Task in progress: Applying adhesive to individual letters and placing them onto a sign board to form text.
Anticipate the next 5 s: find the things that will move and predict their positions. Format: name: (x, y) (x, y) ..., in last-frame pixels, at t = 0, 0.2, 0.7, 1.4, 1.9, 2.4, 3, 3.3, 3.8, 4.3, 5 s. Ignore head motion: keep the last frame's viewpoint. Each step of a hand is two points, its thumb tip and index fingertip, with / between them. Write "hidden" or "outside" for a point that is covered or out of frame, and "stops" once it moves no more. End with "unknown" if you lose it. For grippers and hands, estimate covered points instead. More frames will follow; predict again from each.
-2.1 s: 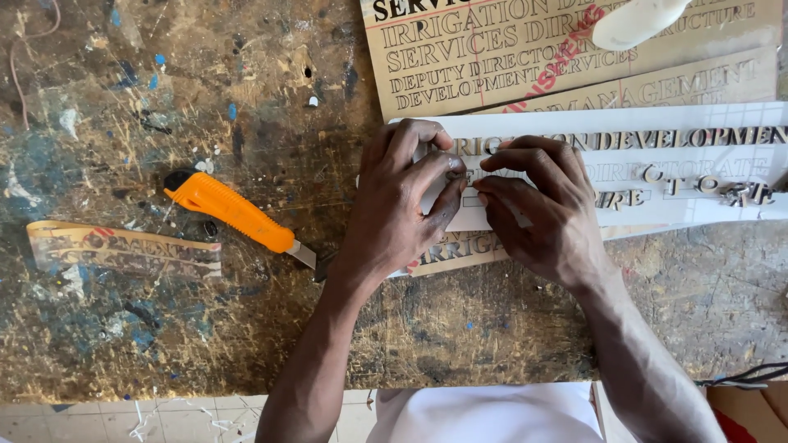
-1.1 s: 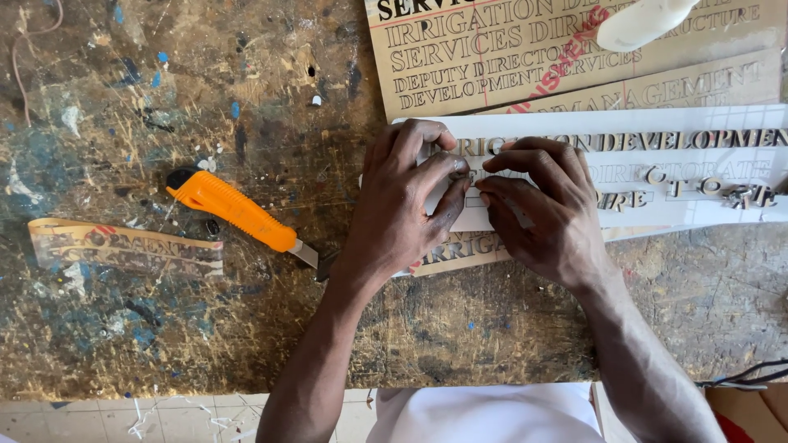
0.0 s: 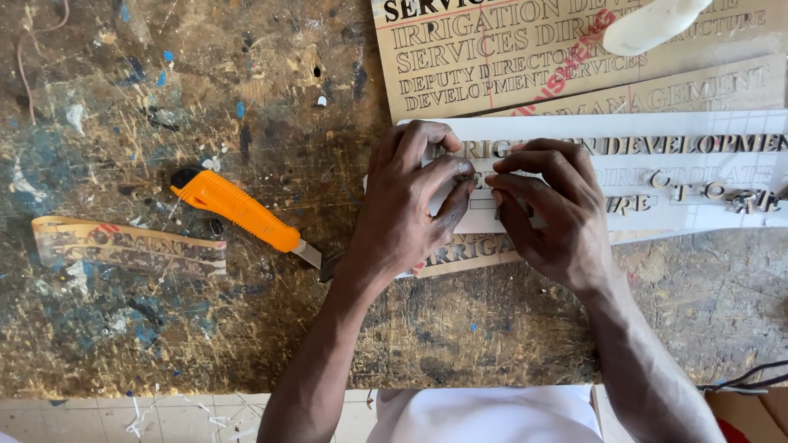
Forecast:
right hand: (498, 185)/(489, 183) (498, 185)/(490, 181) (499, 190)/(486, 187) (495, 191)/(484, 187) (491, 191)/(481, 187) (515, 184)/(504, 182) (554, 191)/(542, 190) (501, 214)/(493, 207) (484, 226)/(489, 203) (485, 228)/(494, 205) (490, 215)/(489, 193)

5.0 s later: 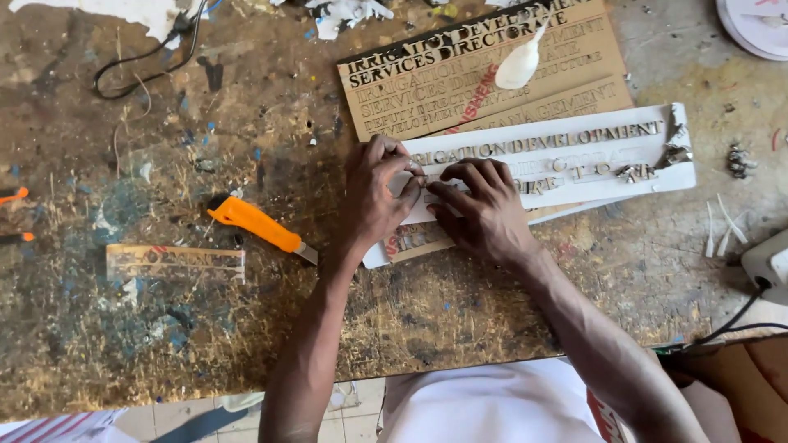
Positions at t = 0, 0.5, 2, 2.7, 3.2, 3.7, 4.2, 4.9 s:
white plastic glue bottle: (520, 64) (520, 64) (520, 64) (520, 64) (536, 71) (556, 113) (560, 116) (530, 136)
small metallic letter R: hidden hidden (444, 199) (442, 200) (431, 184) (412, 168) (415, 164) (406, 165)
left hand: (419, 180)/(415, 180) (419, 179)/(416, 179) (446, 210)/(434, 194) (437, 213)/(436, 200) (428, 198)/(433, 177) (413, 176)/(413, 164) (408, 175)/(418, 154) (404, 173)/(406, 165)
right hand: (439, 206)/(433, 187) (433, 206)/(434, 174) (523, 142)/(523, 127) (514, 106)/(552, 51) (528, 89)/(533, 53) (557, 128)/(573, 100) (562, 124)/(571, 104) (529, 136)/(526, 128)

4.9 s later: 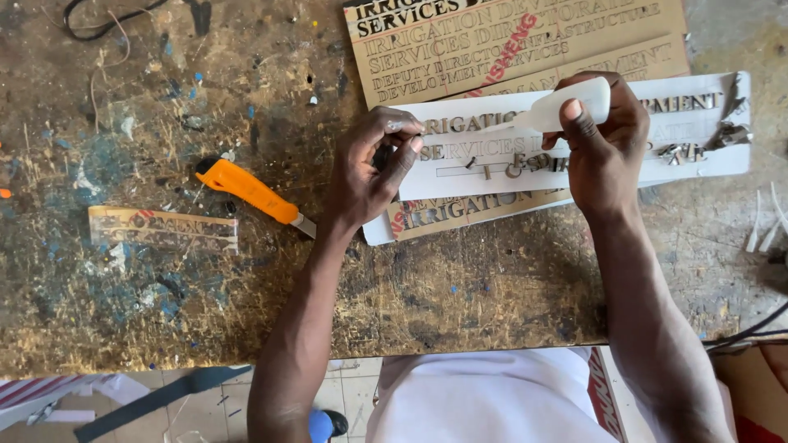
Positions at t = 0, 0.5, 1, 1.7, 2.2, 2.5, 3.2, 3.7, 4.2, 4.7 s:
white plastic glue bottle: (568, 106) (545, 116) (543, 117) (541, 120) (541, 120) (540, 121) (540, 119) (541, 118) (547, 113) (547, 115)
small metallic letter R: (419, 134) (426, 133) (435, 145) stops
left hand: (416, 143)/(419, 135) (423, 140)/(425, 129) (432, 154)/(436, 138) (435, 152)/(433, 146) stops
right hand: (569, 105)/(564, 95) (538, 114)/(546, 108) (536, 115)/(544, 111) (532, 119)/(543, 117) (532, 119)/(541, 115) (531, 120)/(540, 113) (531, 119)/(540, 110) (531, 117)/(540, 110) (538, 112)/(550, 108) (538, 114)/(546, 110)

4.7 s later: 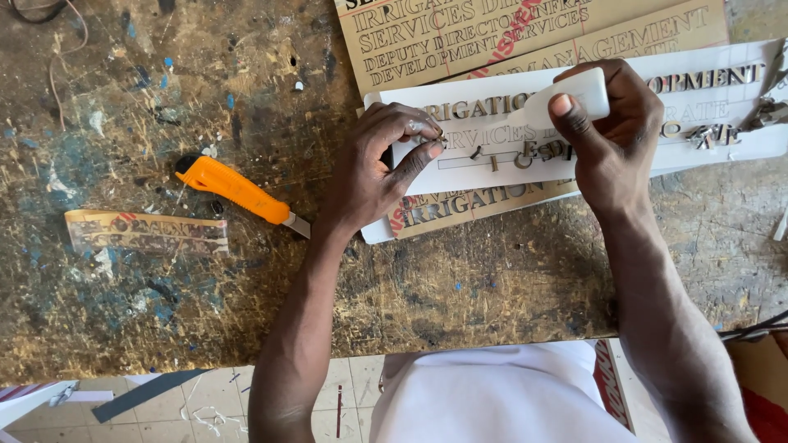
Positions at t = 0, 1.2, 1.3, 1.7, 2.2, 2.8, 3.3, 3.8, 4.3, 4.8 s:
white plastic glue bottle: (565, 98) (568, 100) (569, 99) (567, 99) (568, 98) (569, 96) (605, 79) (629, 63) outside (591, 8)
small metallic letter R: (440, 139) (441, 141) (441, 140) (441, 141) (440, 140) (442, 140) (441, 137) (374, 99) (394, 109) (447, 140)
left hand: (439, 148)/(435, 140) (438, 147)/(436, 140) (438, 148)/(436, 140) (437, 149)/(436, 141) (437, 147)/(435, 139) (439, 146)/(437, 138) (438, 146)/(437, 134) (361, 113)/(368, 100) (388, 124)/(389, 111) (445, 154)/(422, 105)
right hand: (555, 99)/(563, 93) (557, 98)/(566, 94) (557, 98)/(568, 96) (556, 99)/(568, 96) (556, 97)/(568, 91) (558, 98)/(569, 91) (606, 86)/(607, 75) (589, 87)/(631, 33) (570, 23)/outside (461, 151)/(447, 126)

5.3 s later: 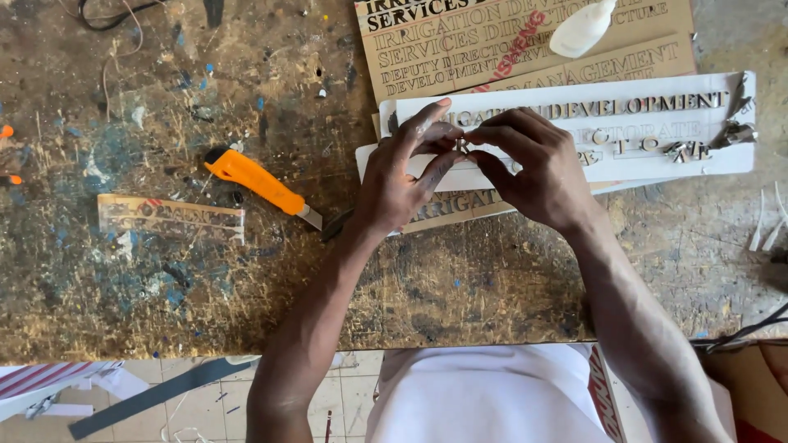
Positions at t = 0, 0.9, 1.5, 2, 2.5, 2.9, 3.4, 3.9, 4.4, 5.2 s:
left hand: (453, 157)/(440, 97) (455, 149)/(457, 126) (456, 151)/(458, 135) (439, 137)/(445, 126) (441, 148)/(443, 142) (443, 148)/(444, 143) (445, 141)/(441, 134) (452, 147)/(440, 134) stops
right hand: (478, 151)/(467, 143) (470, 151)/(469, 136) (474, 150)/(462, 140) (480, 147)/(472, 132) (468, 158)/(458, 142) (482, 158)/(472, 142) (465, 148)/(457, 133) stops

